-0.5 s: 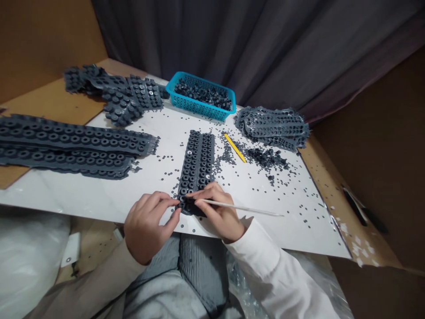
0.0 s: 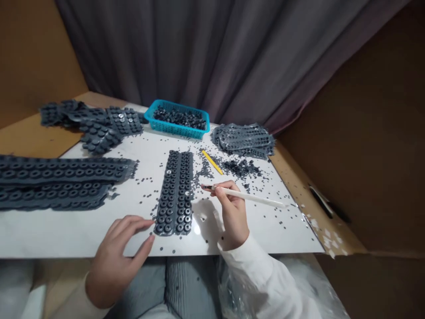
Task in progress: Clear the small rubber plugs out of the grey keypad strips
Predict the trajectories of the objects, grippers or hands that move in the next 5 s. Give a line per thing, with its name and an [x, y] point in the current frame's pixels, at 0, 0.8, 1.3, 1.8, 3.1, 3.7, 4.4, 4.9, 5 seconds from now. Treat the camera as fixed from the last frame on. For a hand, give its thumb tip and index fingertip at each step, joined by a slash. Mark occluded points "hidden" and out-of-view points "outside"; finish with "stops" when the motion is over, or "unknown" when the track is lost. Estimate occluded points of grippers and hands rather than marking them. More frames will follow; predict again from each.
grey rubber keypad strip: [175, 192] [175, 192] [175, 192] [175, 192] [186, 183] [254, 171] [256, 168] [261, 164] [258, 171]
long white pick tool: [247, 197] [276, 170] [277, 169] [270, 169] [259, 178] [280, 179] [304, 179] [315, 189] [296, 177]
left hand: [152, 233]/[152, 225] [216, 179]/[214, 178] [245, 168]/[241, 170] [244, 168]/[240, 169] [202, 140]/[192, 136] [286, 157]/[277, 144] [233, 175]/[228, 169] [236, 167]/[229, 163] [235, 166]/[227, 159]
right hand: [217, 186]/[217, 190] [253, 163]/[251, 169] [253, 165]/[250, 169] [248, 167]/[247, 171] [247, 165]/[242, 169] [270, 170]/[262, 159] [276, 161]/[276, 160] [287, 161]/[285, 164] [285, 162]/[290, 167]

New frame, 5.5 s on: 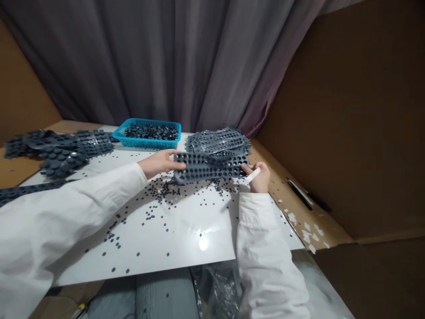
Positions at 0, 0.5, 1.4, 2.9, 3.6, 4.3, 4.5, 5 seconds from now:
grey rubber keypad strip: [210, 168] [208, 159] [27, 184] [35, 201] stops
grey rubber keypad strip: [64, 162] [64, 162] [64, 162] [97, 180] [143, 190] [147, 187] stops
long white pick tool: [252, 176] [263, 175] [92, 188] [198, 170] [162, 160] [185, 194] [186, 203] [185, 201]
right hand: [241, 162]/[254, 168] [236, 164]/[248, 170] [68, 176]/[87, 168] [172, 158]/[180, 172] [157, 151]/[167, 154] [160, 191]/[157, 190] [161, 194]/[157, 195] [161, 198]/[154, 201]

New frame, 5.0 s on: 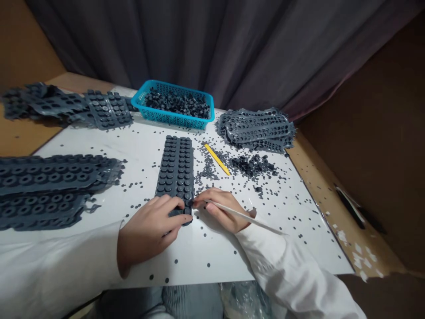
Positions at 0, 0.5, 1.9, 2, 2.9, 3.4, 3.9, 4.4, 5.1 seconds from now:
long white pick tool: [240, 215] [236, 216] [231, 231] [232, 234] [232, 243] [234, 240] [233, 267] [223, 272] [244, 203]
left hand: [176, 220]/[190, 219] [179, 231]/[193, 218] [175, 224]/[179, 216] [175, 224]/[178, 219] [172, 225]/[176, 220] [171, 220]/[173, 221] [172, 222]/[174, 221] [175, 219]/[174, 221] [173, 189]/[171, 192]
right hand: [208, 206]/[194, 203] [203, 203]/[202, 200] [195, 234]/[197, 232] [194, 236]/[196, 234] [194, 239]/[198, 237] [195, 238]/[199, 235] [194, 229]/[198, 239] [195, 218]/[193, 228] [216, 192]/[215, 194]

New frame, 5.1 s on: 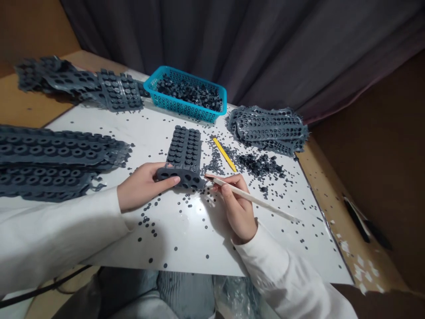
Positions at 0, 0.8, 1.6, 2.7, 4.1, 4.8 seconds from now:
grey rubber keypad strip: [183, 158] [183, 163] [182, 172] stops
long white pick tool: [252, 198] [192, 216] [216, 234] [231, 227] [234, 235] [227, 262]
left hand: [180, 177]/[176, 180] [180, 190]/[178, 193] [173, 223]/[172, 209] [174, 207]/[178, 199] [177, 209]/[174, 212] [178, 220]/[179, 224]
right hand: [224, 184]/[222, 187] [193, 191]/[197, 194] [195, 219]/[203, 211] [191, 219]/[190, 217] [191, 232]/[193, 228] [188, 222]/[191, 230]

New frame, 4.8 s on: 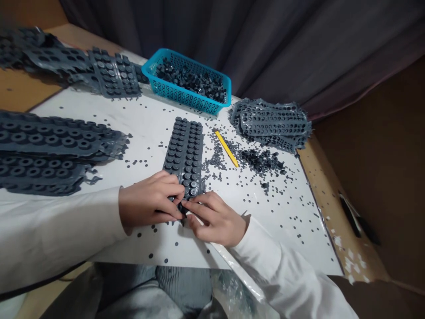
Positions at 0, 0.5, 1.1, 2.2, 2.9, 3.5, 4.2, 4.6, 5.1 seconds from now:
long white pick tool: [229, 259] [246, 215] [238, 240] [238, 235] [241, 224] [242, 208] [242, 207] [232, 212] [238, 201]
left hand: [180, 216]/[180, 220] [179, 215]/[183, 220] [173, 210]/[189, 217] [174, 210]/[193, 217] [173, 209]/[193, 217] [172, 211]/[194, 218] stops
right hand: [190, 217]/[192, 226] [210, 196]/[208, 197] [201, 225]/[201, 224] [205, 201]/[204, 205] [203, 209]/[202, 204] [207, 195]/[206, 193] [209, 180]/[208, 179] [193, 193]/[194, 192] [202, 187]/[202, 186]

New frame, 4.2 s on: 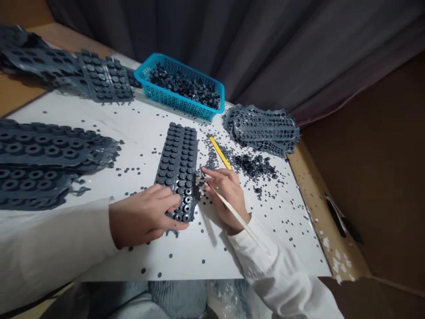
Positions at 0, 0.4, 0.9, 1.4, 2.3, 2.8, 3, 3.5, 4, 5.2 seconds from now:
long white pick tool: [236, 215] [226, 220] [232, 209] [227, 219] [224, 214] [234, 200] [231, 201] [230, 207] [224, 194] [231, 195]
right hand: [203, 188]/[203, 187] [187, 202]/[188, 200] [197, 195]/[196, 194] [196, 191]/[195, 192] [187, 196]/[187, 194] [199, 184]/[199, 185] [198, 187]/[198, 188] [196, 184]/[196, 185] [192, 185]/[191, 184] [200, 169]/[198, 168]

